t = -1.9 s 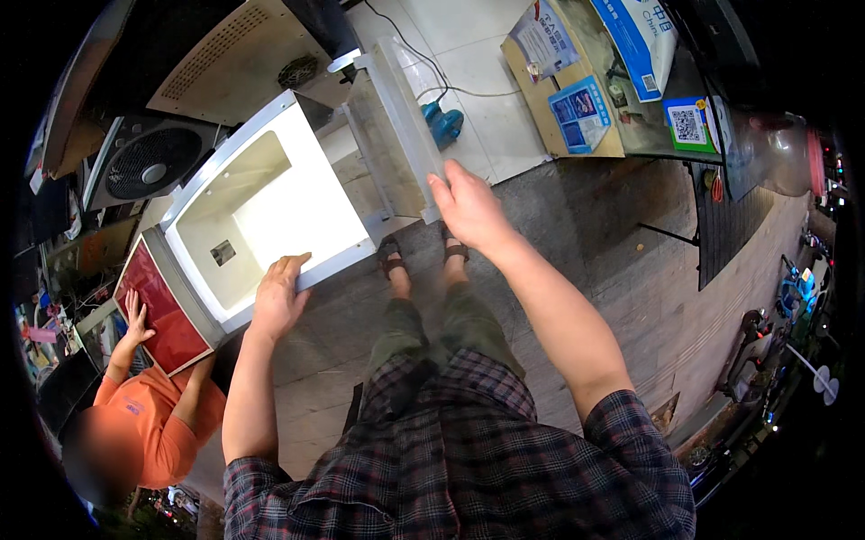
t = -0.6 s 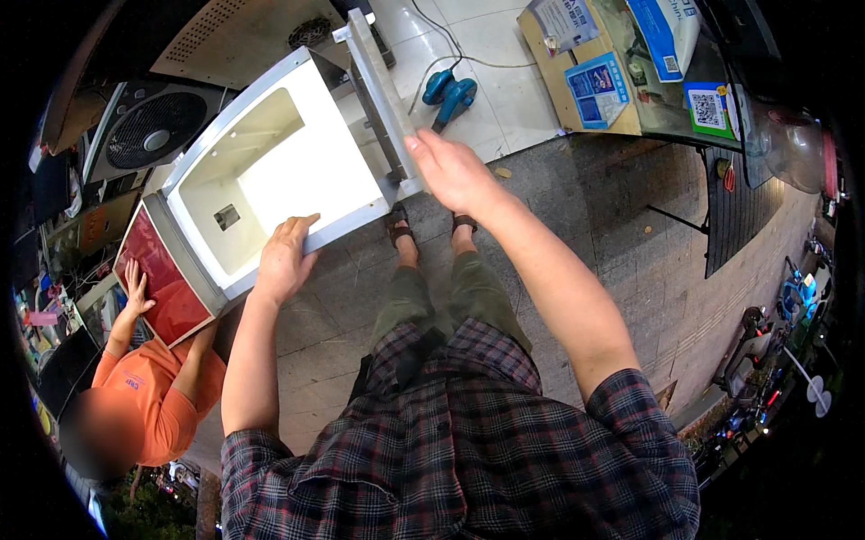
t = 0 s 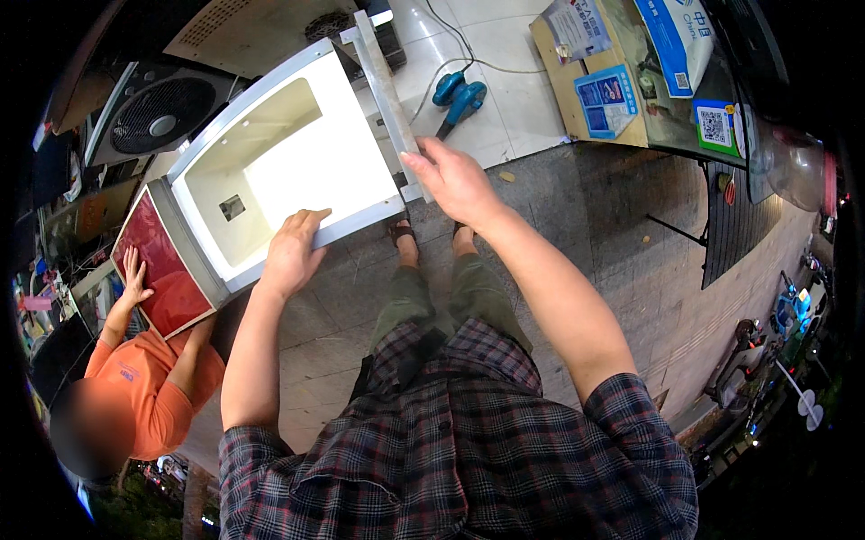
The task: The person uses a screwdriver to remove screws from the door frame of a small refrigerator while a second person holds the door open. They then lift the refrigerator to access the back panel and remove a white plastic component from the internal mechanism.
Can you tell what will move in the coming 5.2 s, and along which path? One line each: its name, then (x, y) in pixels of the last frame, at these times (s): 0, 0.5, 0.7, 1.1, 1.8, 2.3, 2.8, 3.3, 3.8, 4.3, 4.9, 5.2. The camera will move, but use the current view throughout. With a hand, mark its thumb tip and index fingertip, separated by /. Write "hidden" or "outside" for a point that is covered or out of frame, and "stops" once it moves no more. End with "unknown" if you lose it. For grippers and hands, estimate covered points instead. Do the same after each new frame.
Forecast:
left hand: (321, 249)/(326, 213) (323, 249)/(327, 214) (322, 250)/(327, 214) (320, 250)/(327, 216) (318, 251)/(326, 216) (319, 251)/(327, 216) (327, 252)/(326, 212) (371, 89)/(294, 78) (363, 92)/(299, 66) (358, 90)/(301, 61) (372, 126)/(332, 109) (371, 114)/(325, 102)
right hand: (404, 157)/(414, 147) (404, 161)/(412, 148) (402, 163)/(415, 148) (402, 166)/(419, 148) (401, 165)/(421, 154) (392, 172)/(417, 163) (397, 167)/(412, 148) (397, 159)/(415, 146) (388, 131)/(412, 92) (377, 129)/(384, 79) (385, 130)/(390, 109) (383, 128)/(388, 103)

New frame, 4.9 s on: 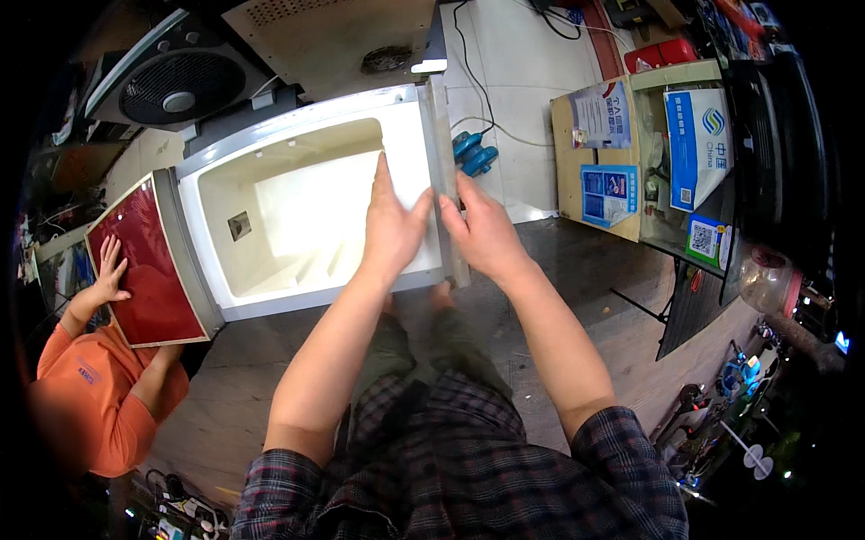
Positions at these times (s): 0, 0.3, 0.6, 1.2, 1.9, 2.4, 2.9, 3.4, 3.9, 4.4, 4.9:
gray refrigerator end panel: (443, 175) (448, 174) (447, 176) (455, 173) (455, 174) (449, 166) (452, 166) (455, 167) (461, 167) (479, 172) (482, 168)
left hand: (425, 189)/(382, 155) (426, 175)/(377, 145) (421, 162)/(372, 139) (421, 137)/(379, 135) (417, 139)/(380, 131) (435, 177)/(369, 134) (432, 177)/(366, 132) (430, 173)/(365, 131) (431, 172)/(366, 130) (438, 169)/(370, 124) (443, 172)/(377, 126)
right hand: (445, 202)/(449, 178) (445, 200)/(450, 173) (446, 201)/(449, 175) (451, 198)/(460, 180) (455, 201)/(468, 182) (450, 193)/(459, 179) (449, 189)/(460, 184) (453, 188)/(463, 181) (461, 185)/(471, 175) (487, 173)/(500, 171) (469, 187)/(493, 168)

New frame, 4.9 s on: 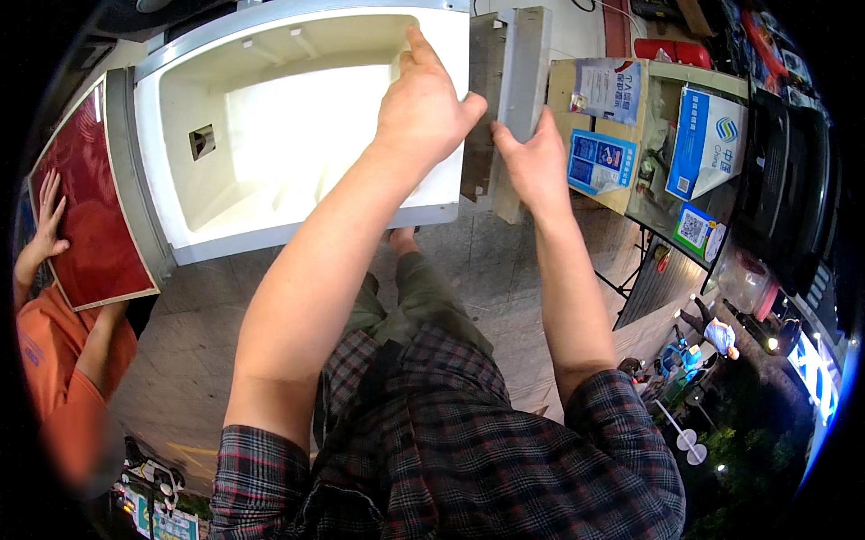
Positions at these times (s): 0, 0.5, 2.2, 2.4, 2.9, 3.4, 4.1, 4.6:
gray refrigerator end panel: (511, 108) (493, 92) (489, 79) (491, 79) (485, 83) (486, 86) (479, 89) (473, 91)
left hand: (472, 102)/(402, 36) (465, 103)/(396, 37) (430, 184)/(441, 169) (436, 183)/(444, 168) (429, 184)/(451, 164) (410, 178)/(443, 146) (460, 65)/outside (461, 59)/outside
right hand: (496, 124)/(520, 111) (472, 121)/(502, 113) (488, 102)/(492, 113) (492, 102)/(495, 111) (485, 102)/(487, 110) (489, 105)/(489, 113) (472, 120)/(484, 116) (465, 124)/(481, 116)

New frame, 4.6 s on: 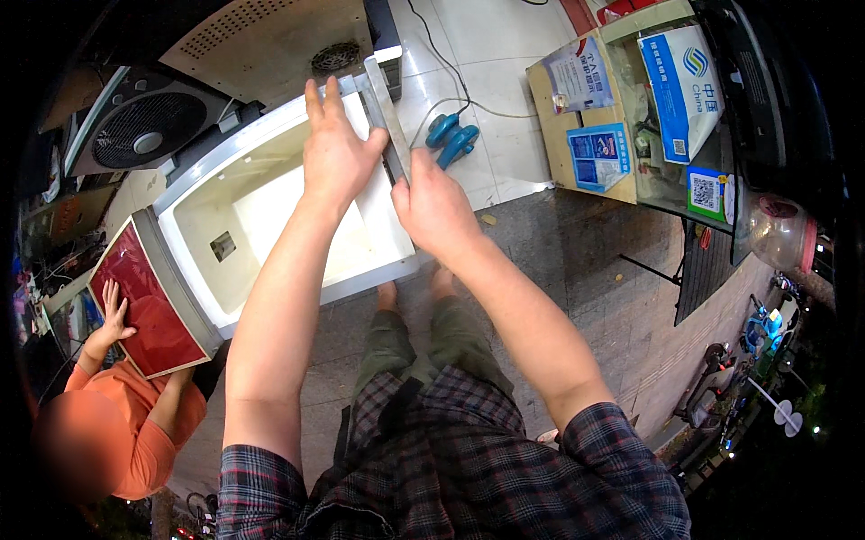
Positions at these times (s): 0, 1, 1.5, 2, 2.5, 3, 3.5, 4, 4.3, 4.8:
gray refrigerator end panel: (397, 151) (361, 173) (365, 168) (361, 164) (352, 161) (378, 175) (385, 183) (373, 192) (368, 197) (374, 193)
left hand: (376, 128)/(325, 79) (370, 118)/(351, 126) (359, 92)/(365, 132) (354, 101)/(356, 130) (357, 100)/(361, 127) (401, 247)/(361, 216) (409, 261)/(366, 228) (380, 291)/(376, 252) stops
right hand: (400, 184)/(415, 169) (405, 195)/(421, 175) (405, 196)/(416, 173) (396, 182)/(414, 159) (394, 184)/(400, 156) (435, 245)/(448, 221) (426, 273)/(441, 242) (437, 247)/(430, 236) (429, 243)/(425, 236) (425, 246)/(422, 233)

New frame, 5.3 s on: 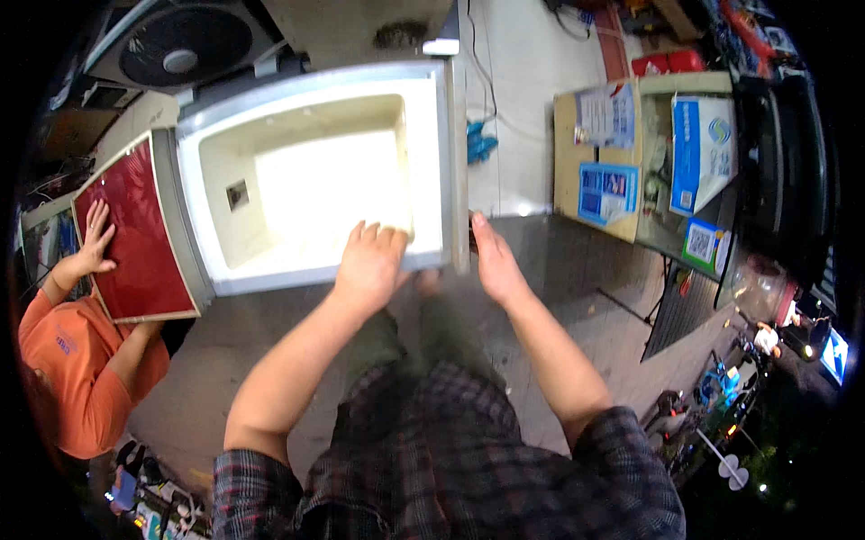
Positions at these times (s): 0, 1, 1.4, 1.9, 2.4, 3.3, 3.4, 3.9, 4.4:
gray refrigerator end panel: (457, 162) (454, 165) (465, 172) (445, 183) stops
left hand: (401, 272)/(402, 238) (421, 137)/(395, 115) (406, 182)/(376, 146) (234, 265)/(181, 258) (233, 231)/(212, 191) (231, 230)/(220, 193) (232, 228)/(218, 193) (183, 273)/(159, 251) (258, 292)/(273, 274)
right hand: (480, 215)/(457, 214) (441, 131)/(443, 123) (451, 128)/(453, 119) (263, 167)/(241, 112) (245, 132)/(253, 101) (233, 138)/(247, 107) (231, 137)/(248, 106) (217, 156)/(213, 120) (267, 289)/(264, 264)

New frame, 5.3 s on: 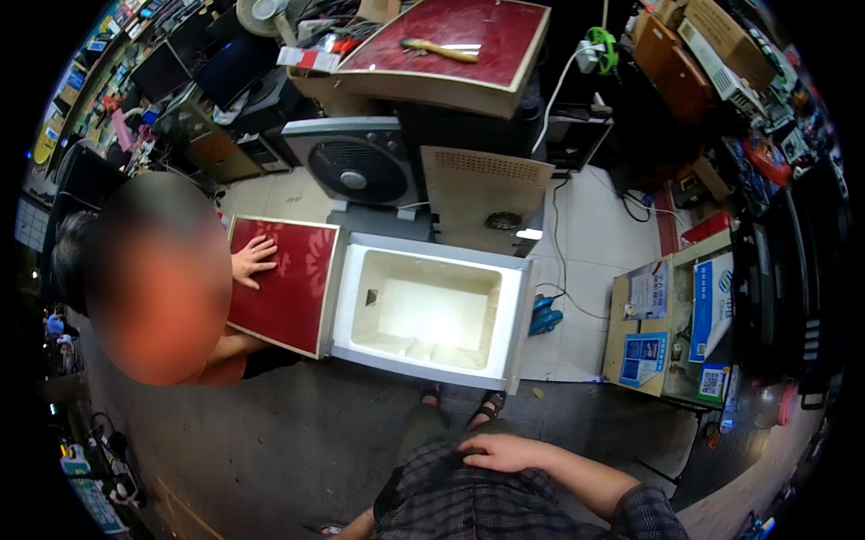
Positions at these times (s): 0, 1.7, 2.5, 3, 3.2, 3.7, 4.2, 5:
screwdriver with black and orange handle: hidden hidden hidden hidden (121, 314) (114, 325) (158, 449) (363, 520)
left hand: (402, 488)/(396, 490) (313, 414)/(326, 405) (293, 498)/(296, 493) (317, 536)/(319, 535) outside/(322, 539) (260, 500)/(265, 500) (192, 439)/(194, 437) (309, 433)/(315, 436)
right hand: (466, 461)/(459, 448) (312, 335)/(305, 328) (233, 475)/(221, 467) (132, 336)/(124, 332) (126, 313)/(118, 312) (118, 326)/(115, 326) (155, 449)/(157, 439) outside

